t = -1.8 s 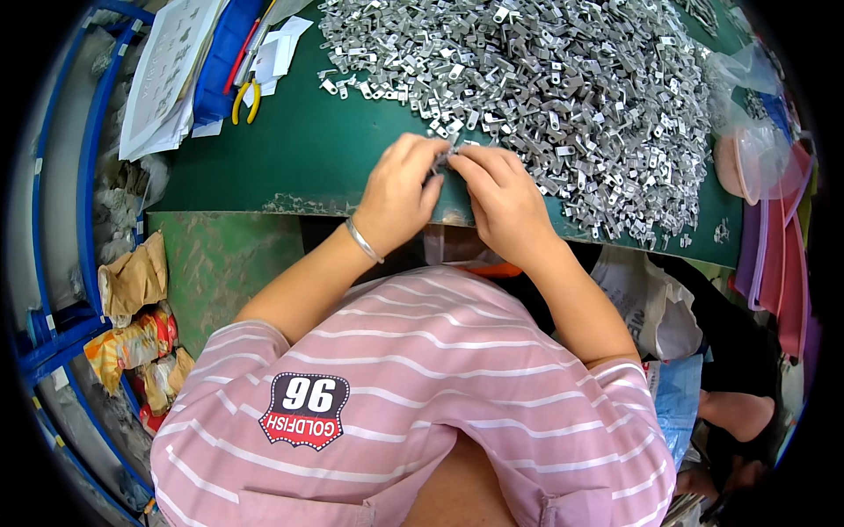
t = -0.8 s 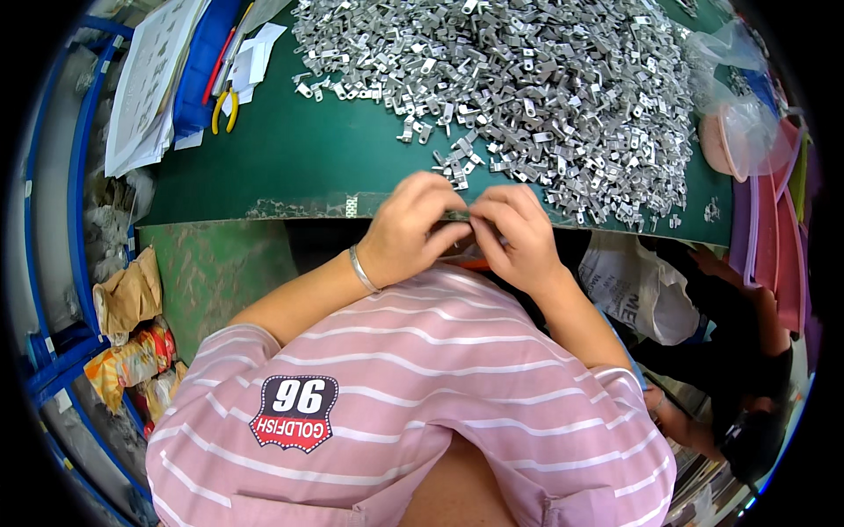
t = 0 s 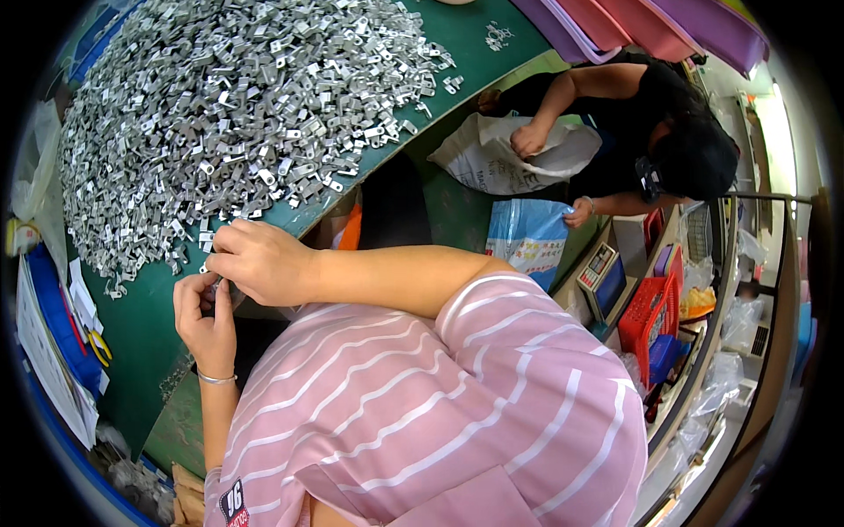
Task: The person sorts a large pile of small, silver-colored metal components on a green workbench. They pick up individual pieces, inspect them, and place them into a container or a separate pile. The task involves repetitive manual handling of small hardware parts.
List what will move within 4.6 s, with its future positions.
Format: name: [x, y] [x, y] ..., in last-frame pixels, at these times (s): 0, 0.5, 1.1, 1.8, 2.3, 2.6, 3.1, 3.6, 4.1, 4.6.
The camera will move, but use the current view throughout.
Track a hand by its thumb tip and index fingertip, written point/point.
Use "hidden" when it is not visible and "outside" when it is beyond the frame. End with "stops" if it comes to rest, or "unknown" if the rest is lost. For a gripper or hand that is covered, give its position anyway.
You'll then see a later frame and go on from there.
small silver metal bracket: hidden hidden [217, 278] [236, 275] [249, 291] hidden hidden hidden hidden hidden
small silver metal bracket: hidden hidden hidden [248, 250] [260, 279] hidden hidden hidden hidden hidden
small silver metal bracket: hidden hidden hidden [216, 260] [216, 260] [226, 268] [245, 273] [239, 276] hidden hidden
small silver metal bracket: hidden hidden hidden [234, 253] [234, 253] [242, 258] [265, 268] hidden hidden hidden
small silver metal bracket: hidden hidden hidden hidden hidden hidden hidden [233, 259] [272, 293] hidden
small silver metal bracket: hidden hidden hidden hidden hidden hidden [216, 233] [216, 233] [223, 236] [240, 279]
left hand: [221, 282]/[213, 278] [215, 282]/[211, 274] [221, 287]/[213, 274] [244, 281]/[225, 270] [251, 286]/[236, 280] [236, 268]/[223, 256] [247, 287]/[239, 270] [246, 295]/[241, 285] [232, 243]/[215, 236] [249, 274]/[237, 267]
right hand: [231, 279]/[221, 271] [240, 279]/[233, 270] [249, 269]/[241, 264] [268, 252]/[259, 245] [258, 266]/[247, 258] [258, 267]/[246, 262] [272, 272]/[257, 263] [249, 252]/[231, 250] [276, 276]/[260, 279] [261, 266]/[241, 264]

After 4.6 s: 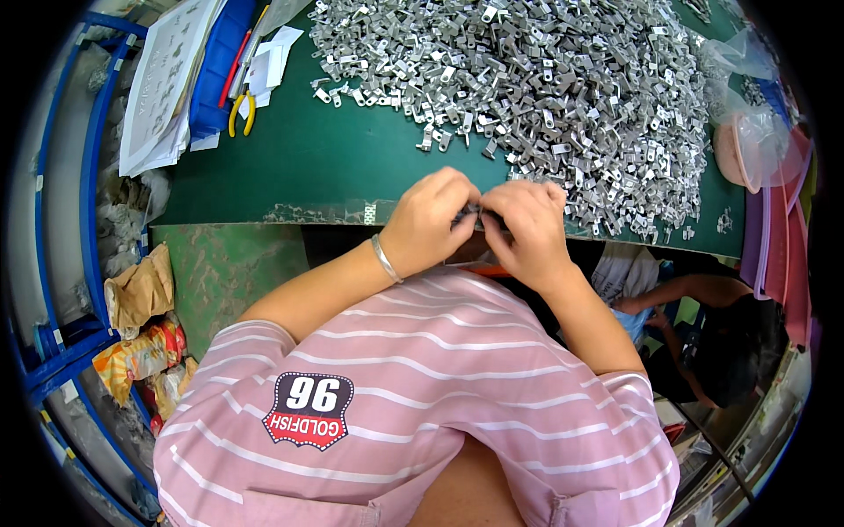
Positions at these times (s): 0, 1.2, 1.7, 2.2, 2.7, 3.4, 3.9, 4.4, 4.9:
small silver metal bracket: hidden hidden hidden hidden [439, 192] [466, 219] hidden hidden hidden
small silver metal bracket: hidden hidden hidden hidden hidden hidden [454, 192] [464, 211] hidden
left hand: [470, 211]/[473, 198] [456, 213]/[458, 199] [457, 191]/[459, 171] [430, 156]/[431, 115] [432, 184]/[431, 169] [454, 226]/[453, 220] [447, 202]/[445, 181] [456, 216]/[457, 206] [478, 242]/[483, 232]
right hand: [489, 217]/[485, 202] [486, 231]/[483, 214] [493, 214]/[492, 194] [442, 173]/[436, 133] [522, 207]/[527, 190] [503, 229]/[500, 218] [501, 206]/[501, 199] [527, 221]/[524, 217] [505, 234]/[504, 222]

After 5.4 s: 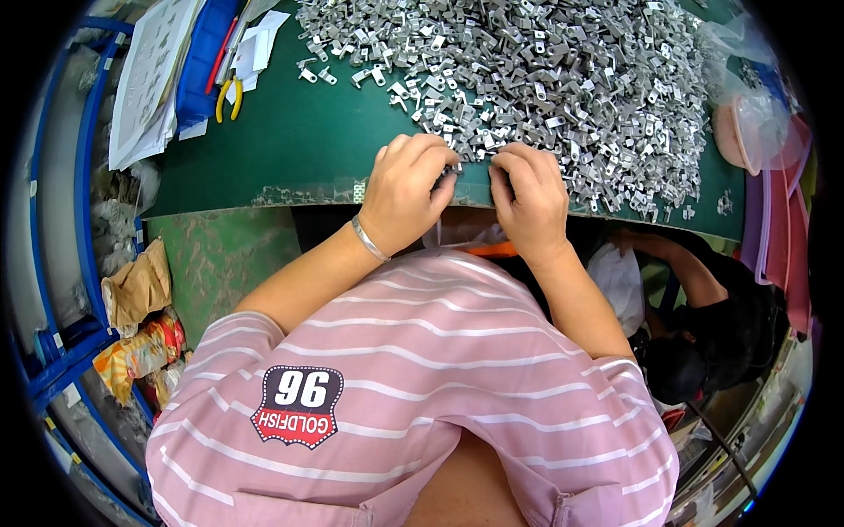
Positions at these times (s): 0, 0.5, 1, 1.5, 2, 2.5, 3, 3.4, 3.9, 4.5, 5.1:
small silver metal bracket: [452, 167] [462, 191] [470, 201] hidden hidden hidden hidden hidden hidden hidden hidden
small silver metal bracket: hidden [483, 167] [481, 219] hidden hidden hidden hidden hidden hidden hidden hidden
small silver metal bracket: hidden [463, 170] [463, 170] [457, 198] hidden hidden hidden hidden hidden hidden hidden
small silver metal bracket: hidden hidden hidden hidden [453, 180] [479, 217] hidden hidden hidden hidden hidden
small silver metal bracket: hidden hidden hidden hidden hidden hidden [463, 171] [459, 199] [467, 210] [470, 222] hidden
small silver metal bracket: hidden hidden hidden hidden hidden hidden hidden hidden hidden [475, 161] [473, 191]
left hand: [448, 176]/[451, 161] [444, 194]/[450, 189] [455, 211]/[458, 202] [450, 203]/[451, 192] [457, 186]/[457, 164] [478, 228]/[478, 208] [458, 177]/[448, 164] [455, 199]/[460, 190] [465, 213]/[464, 194] [463, 184]/[465, 170] [458, 192]/[462, 189]
right hand: [496, 168]/[497, 158] [493, 186]/[494, 175] [501, 208]/[493, 203] [486, 211]/[476, 200] [490, 184]/[475, 157] [494, 173]/[497, 161] [510, 206]/[511, 197] [488, 176]/[492, 160] [503, 215]/[500, 201] [491, 194]/[490, 180] [506, 189]/[503, 180]

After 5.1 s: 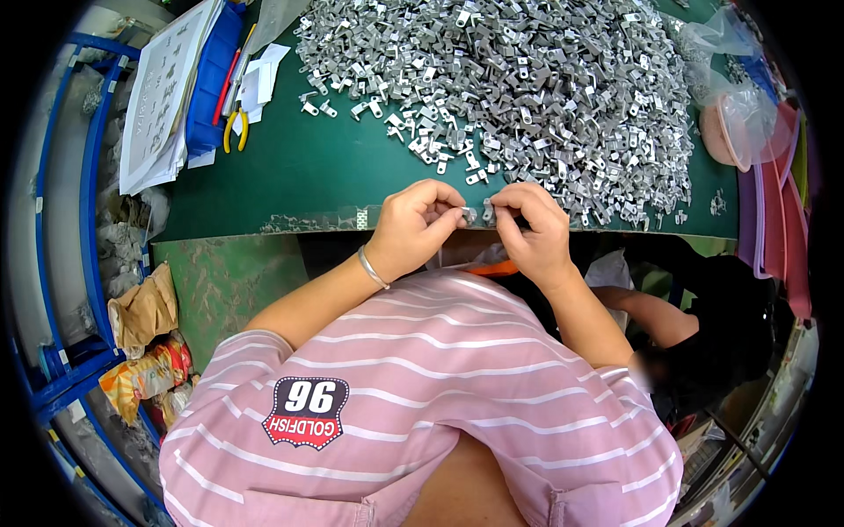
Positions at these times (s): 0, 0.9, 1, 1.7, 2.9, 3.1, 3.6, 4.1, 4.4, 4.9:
small silver metal bracket: hidden hidden hidden hidden [457, 182] [457, 182] [465, 207] hidden hidden hidden
small silver metal bracket: hidden hidden hidden hidden hidden hidden hidden hidden [418, 171] [448, 187]
left hand: [455, 215]/[458, 212] [451, 211]/[456, 187] [452, 212]/[456, 188] [465, 228]/[467, 219] [466, 241]/[473, 218] [442, 195]/[440, 173] [449, 203]/[447, 192] [431, 195]/[430, 184] [451, 223]/[454, 218] [441, 191]/[440, 181]
right hand: [500, 210]/[496, 201] [498, 209]/[491, 189] [501, 207]/[497, 188] [496, 221]/[495, 211] [497, 233]/[495, 222] [477, 194]/[470, 179] [476, 218]/[474, 210] [460, 219]/[463, 201] [463, 232]/[466, 216] [484, 212]/[480, 193]

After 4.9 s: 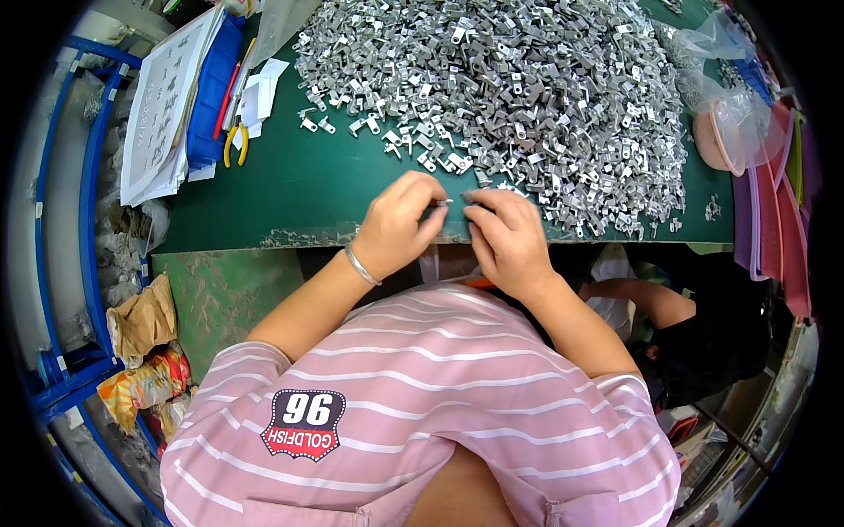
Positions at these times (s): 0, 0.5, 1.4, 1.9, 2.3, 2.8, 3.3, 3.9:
small silver metal bracket: [444, 202] [446, 223] hidden hidden hidden hidden hidden hidden
small silver metal bracket: hidden [462, 204] [446, 208] [481, 250] hidden hidden hidden hidden
left hand: [438, 206]/[436, 196] [443, 221]/[438, 213] [443, 215]/[442, 188] [475, 262]/[486, 236] [500, 201]/[508, 187] [481, 251]/[486, 234] [432, 178]/[436, 159] [463, 212]/[460, 193]
right hand: [480, 225]/[476, 207] [475, 220]/[480, 208] [468, 225]/[463, 216] [502, 226]/[502, 210] [516, 211]/[516, 192] [494, 246]/[496, 227] [465, 185]/[452, 159] [494, 198]/[493, 188]

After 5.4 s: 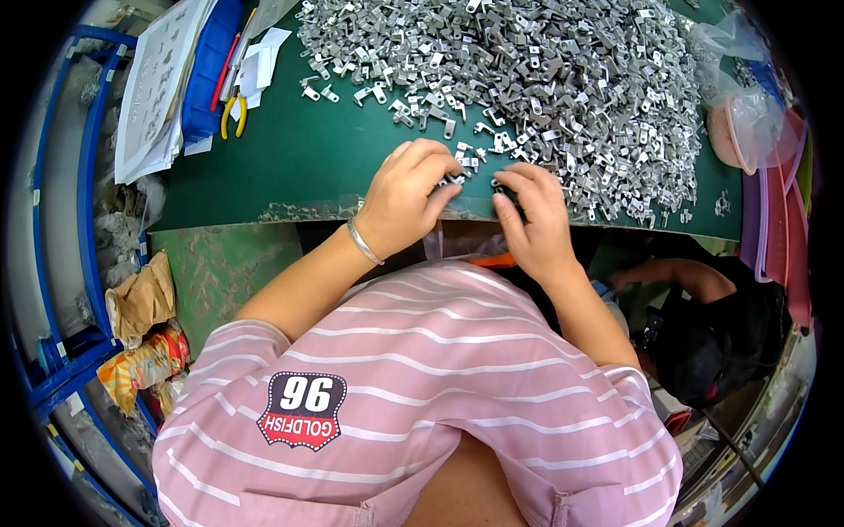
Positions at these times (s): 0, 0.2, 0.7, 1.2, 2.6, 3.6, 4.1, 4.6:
small silver metal bracket: hidden hidden [462, 146] [469, 169] hidden hidden hidden hidden
small silver metal bracket: hidden hidden hidden hidden hidden [460, 179] [485, 229] hidden
left hand: [452, 180]/[455, 173] [460, 201]/[466, 195] [455, 151]/[456, 140] [456, 179]/[463, 174] [476, 236]/[489, 220] [440, 184]/[450, 167] [466, 215]/[477, 198] [474, 212]/[474, 191]
right hand: [500, 197]/[502, 185] [492, 215]/[493, 206] [478, 156]/[478, 147] [477, 177]/[479, 166] [493, 239]/[492, 226] [505, 211]/[506, 197] [506, 201]/[507, 190] [494, 197]/[495, 187]

